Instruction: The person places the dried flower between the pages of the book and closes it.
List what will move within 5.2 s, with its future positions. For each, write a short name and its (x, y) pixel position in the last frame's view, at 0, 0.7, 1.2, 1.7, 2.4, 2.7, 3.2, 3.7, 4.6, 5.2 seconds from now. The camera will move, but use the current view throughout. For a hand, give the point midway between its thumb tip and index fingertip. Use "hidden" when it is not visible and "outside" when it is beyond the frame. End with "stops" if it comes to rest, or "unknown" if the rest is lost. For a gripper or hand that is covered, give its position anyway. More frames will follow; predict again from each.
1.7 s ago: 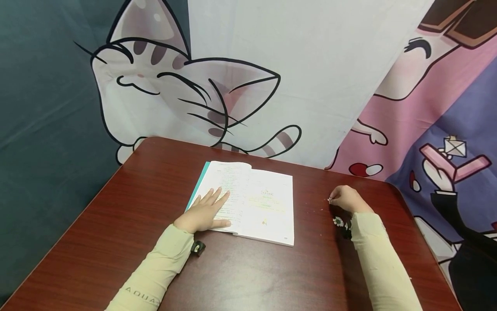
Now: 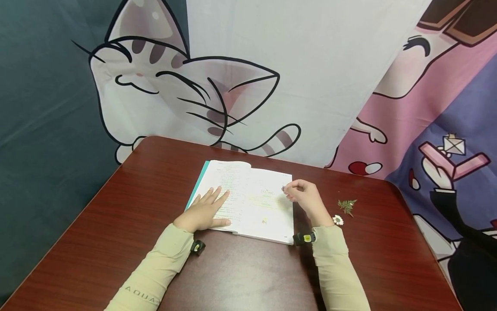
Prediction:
small pink dried flower: (283, 188) (258, 192) stops
right hand: (285, 189) (260, 195) (258, 195) (259, 194) (276, 188) (285, 190) (291, 193) (291, 190) (284, 181) (257, 190)

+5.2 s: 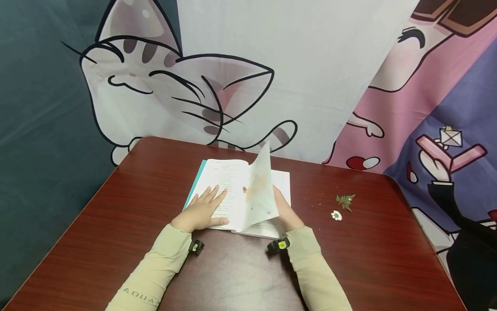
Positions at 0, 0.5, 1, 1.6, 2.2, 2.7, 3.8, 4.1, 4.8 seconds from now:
left hand: (226, 206) (226, 208) (207, 188) (219, 189) (224, 207) (225, 210) unknown
right hand: (254, 188) (241, 193) (236, 197) (236, 197) (238, 197) (247, 194) (310, 199) (320, 204) (334, 213)

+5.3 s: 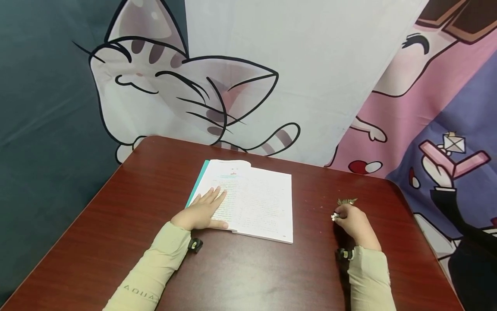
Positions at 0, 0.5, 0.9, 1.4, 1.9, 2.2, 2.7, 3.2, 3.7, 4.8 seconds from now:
white dried daisy: (335, 216) (335, 217) (331, 214) (321, 208) (311, 201) (302, 196) (289, 187) (270, 182) (257, 184) (253, 190)
right hand: (337, 219) (338, 221) (334, 219) (323, 212) (312, 204) (304, 199) (287, 189) (269, 184) (255, 186) (253, 190)

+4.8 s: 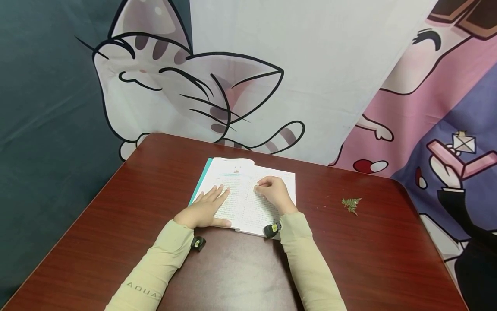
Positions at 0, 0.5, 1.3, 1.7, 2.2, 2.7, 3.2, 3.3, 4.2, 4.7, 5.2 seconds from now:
right hand: (256, 188) (262, 186) (292, 185) (295, 187) (295, 187) (294, 183) (296, 181) (296, 182) (278, 180) (266, 179) (252, 184)

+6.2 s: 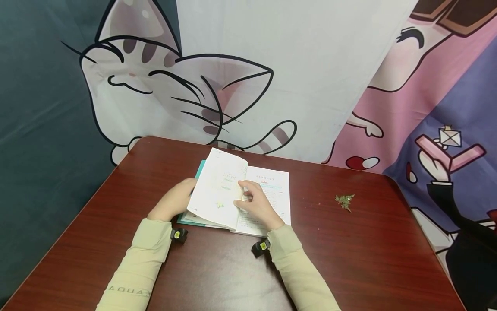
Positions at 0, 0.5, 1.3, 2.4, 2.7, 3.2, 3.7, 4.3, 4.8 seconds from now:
left hand: (201, 182) (217, 183) unknown
right hand: (235, 192) (236, 191) (238, 190) (283, 182) (309, 183) (342, 189) (354, 204) (352, 206) (342, 205)

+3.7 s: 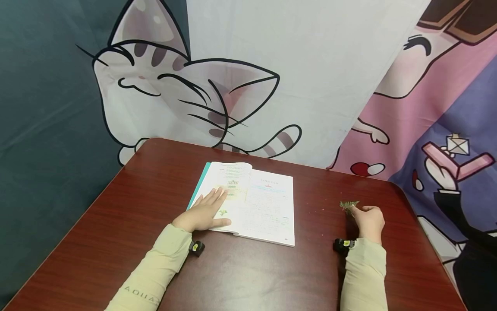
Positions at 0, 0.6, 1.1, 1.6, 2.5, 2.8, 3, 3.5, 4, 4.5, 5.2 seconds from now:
green dried fern leaf: (349, 206) (349, 205) (347, 203) (344, 198) (313, 182) (305, 179) (298, 178) (276, 183) (261, 193) (256, 200) (257, 204)
right hand: (359, 210) (356, 211) (347, 210) (347, 205) (315, 184) (306, 182) (298, 182) (276, 186) (262, 197) (257, 203) (263, 197)

